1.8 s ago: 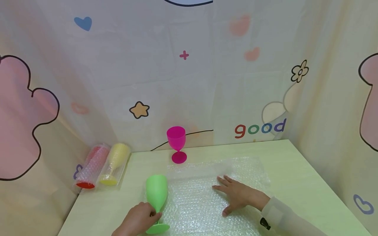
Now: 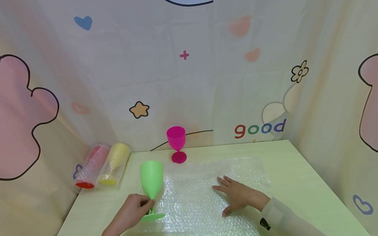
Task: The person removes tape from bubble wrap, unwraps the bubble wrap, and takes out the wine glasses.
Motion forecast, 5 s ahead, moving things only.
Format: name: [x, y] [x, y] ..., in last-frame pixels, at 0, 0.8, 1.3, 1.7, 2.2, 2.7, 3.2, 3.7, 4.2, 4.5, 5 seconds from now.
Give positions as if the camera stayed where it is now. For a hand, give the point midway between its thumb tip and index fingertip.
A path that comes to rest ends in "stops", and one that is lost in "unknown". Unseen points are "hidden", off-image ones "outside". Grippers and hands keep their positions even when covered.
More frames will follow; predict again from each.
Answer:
green plastic wine glass: [152, 187] [140, 167] [141, 151] [149, 144] [152, 140] [155, 144] [157, 148] stops
left hand: [157, 200] [150, 180] [153, 163] [159, 156] [162, 151] [163, 154] [165, 157] [167, 156] [163, 154] [159, 155] [147, 156]

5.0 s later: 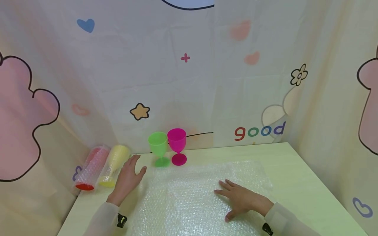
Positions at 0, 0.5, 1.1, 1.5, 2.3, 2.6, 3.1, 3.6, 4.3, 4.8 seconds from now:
yellow plastic wine glass: [115, 165] [115, 165] [117, 163] [117, 163] [117, 164] [117, 163] [120, 162] [127, 163] [161, 171] [178, 179]
small clear bubble wrap sheet: [114, 167] [114, 167] [118, 166] [118, 166] [118, 167] [117, 166] [121, 166] [127, 167] [161, 177] [179, 185]
left hand: [148, 158] [129, 156] [123, 161] [124, 162] [122, 162] [121, 161] [124, 160] [131, 161] [158, 167] [173, 175]

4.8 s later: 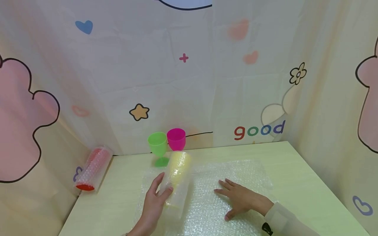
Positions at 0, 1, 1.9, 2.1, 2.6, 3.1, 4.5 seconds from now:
yellow plastic wine glass: [178, 179] [193, 187] [196, 191] [196, 191] [196, 191] [197, 191] [200, 193]
small clear bubble wrap sheet: [178, 185] [194, 195] [198, 197] [197, 197] [198, 197] [198, 197] [202, 198]
left hand: [172, 175] [187, 182] [193, 187] [194, 185] [196, 182] [199, 184] [203, 186]

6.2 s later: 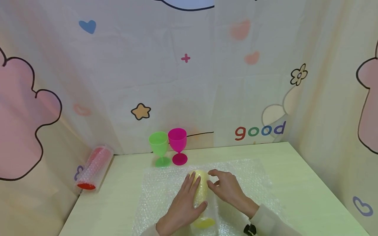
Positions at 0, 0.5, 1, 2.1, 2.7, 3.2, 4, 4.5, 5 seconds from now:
right hand: [208, 174] [210, 171] [213, 172] [209, 170] [214, 171] [209, 171] [208, 169] [212, 169] [220, 168]

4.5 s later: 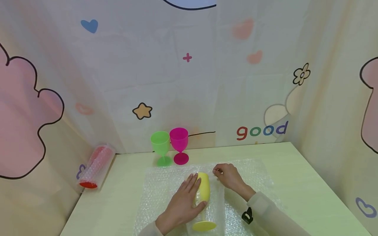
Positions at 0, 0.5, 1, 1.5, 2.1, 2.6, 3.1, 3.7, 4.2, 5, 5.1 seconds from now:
yellow plastic wine glass: [202, 197] [200, 198] [199, 198] [200, 198] [199, 197] [195, 198] [188, 199] stops
small clear bubble wrap sheet: [211, 200] [211, 199] [211, 200] [210, 200] [210, 200] [206, 200] [204, 200] stops
left hand: [204, 185] [199, 186] [198, 186] [198, 185] [197, 186] [191, 188] [181, 190] [172, 194] [169, 198] [178, 191] [178, 191]
right hand: [214, 169] [221, 168] [224, 163] [211, 182] [214, 190] [215, 192] unknown

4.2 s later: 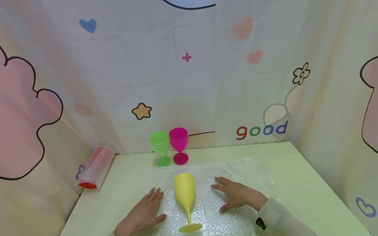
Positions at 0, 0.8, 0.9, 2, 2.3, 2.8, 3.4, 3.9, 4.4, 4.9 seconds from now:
yellow plastic wine glass: [186, 200] [186, 200] [186, 200] [186, 200] [186, 200] [186, 200] [187, 200] [189, 200] [187, 199] [184, 192]
left hand: [169, 198] [178, 192] [178, 191] [175, 198] [176, 190] [185, 203] [192, 211] [195, 211] [194, 210] [191, 204]

